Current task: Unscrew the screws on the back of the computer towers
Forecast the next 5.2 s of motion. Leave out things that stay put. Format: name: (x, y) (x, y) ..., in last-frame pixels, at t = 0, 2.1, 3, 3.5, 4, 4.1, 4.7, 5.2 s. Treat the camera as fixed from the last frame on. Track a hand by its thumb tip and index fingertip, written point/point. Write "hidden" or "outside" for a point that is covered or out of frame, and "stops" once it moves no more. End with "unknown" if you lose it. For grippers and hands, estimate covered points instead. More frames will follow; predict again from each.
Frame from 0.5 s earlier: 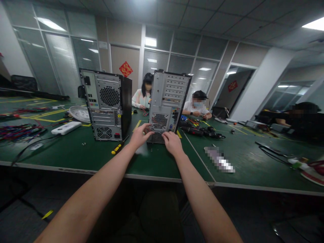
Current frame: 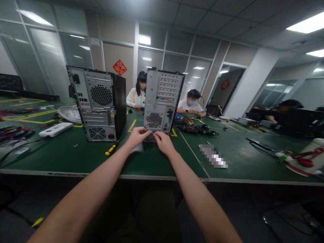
red and black screwdriver: hidden (169, 138) (171, 136) (163, 141) (153, 150) (152, 150) (152, 149) (151, 148)
left hand: (153, 132)/(150, 134) (149, 121)/(151, 123) stops
right hand: (154, 135)/(152, 137) (165, 139)/(169, 136) (165, 136)/(171, 136) (161, 145)/(163, 144) (150, 150)/(151, 153) (149, 150)/(150, 152) (148, 149)/(148, 151) (146, 144)/(149, 148)

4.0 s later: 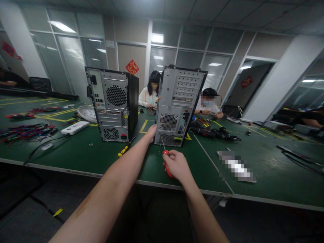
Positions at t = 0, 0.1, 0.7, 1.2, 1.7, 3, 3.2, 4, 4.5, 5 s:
red and black screwdriver: (166, 155) (165, 154) (164, 153) (164, 152) (162, 153) (161, 151) (161, 152) (161, 151) stops
right hand: (162, 155)/(163, 157) (161, 154)/(162, 157) (161, 153)/(160, 156) (159, 148)/(162, 152) (161, 149)/(159, 150) (161, 148)/(158, 149) (159, 146)/(159, 148) (158, 149)/(160, 150) (158, 146)/(160, 148) (156, 158)/(156, 142)

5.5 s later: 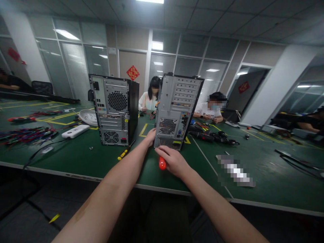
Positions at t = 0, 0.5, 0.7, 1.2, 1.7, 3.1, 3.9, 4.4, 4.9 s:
right hand: (161, 157)/(154, 151) (158, 168)/(154, 155) (158, 165)/(152, 157) (159, 168)/(152, 160) (159, 168)/(153, 157) (159, 168)/(154, 157) (158, 170)/(155, 161) (155, 168)/(150, 159) (157, 170)/(153, 161)

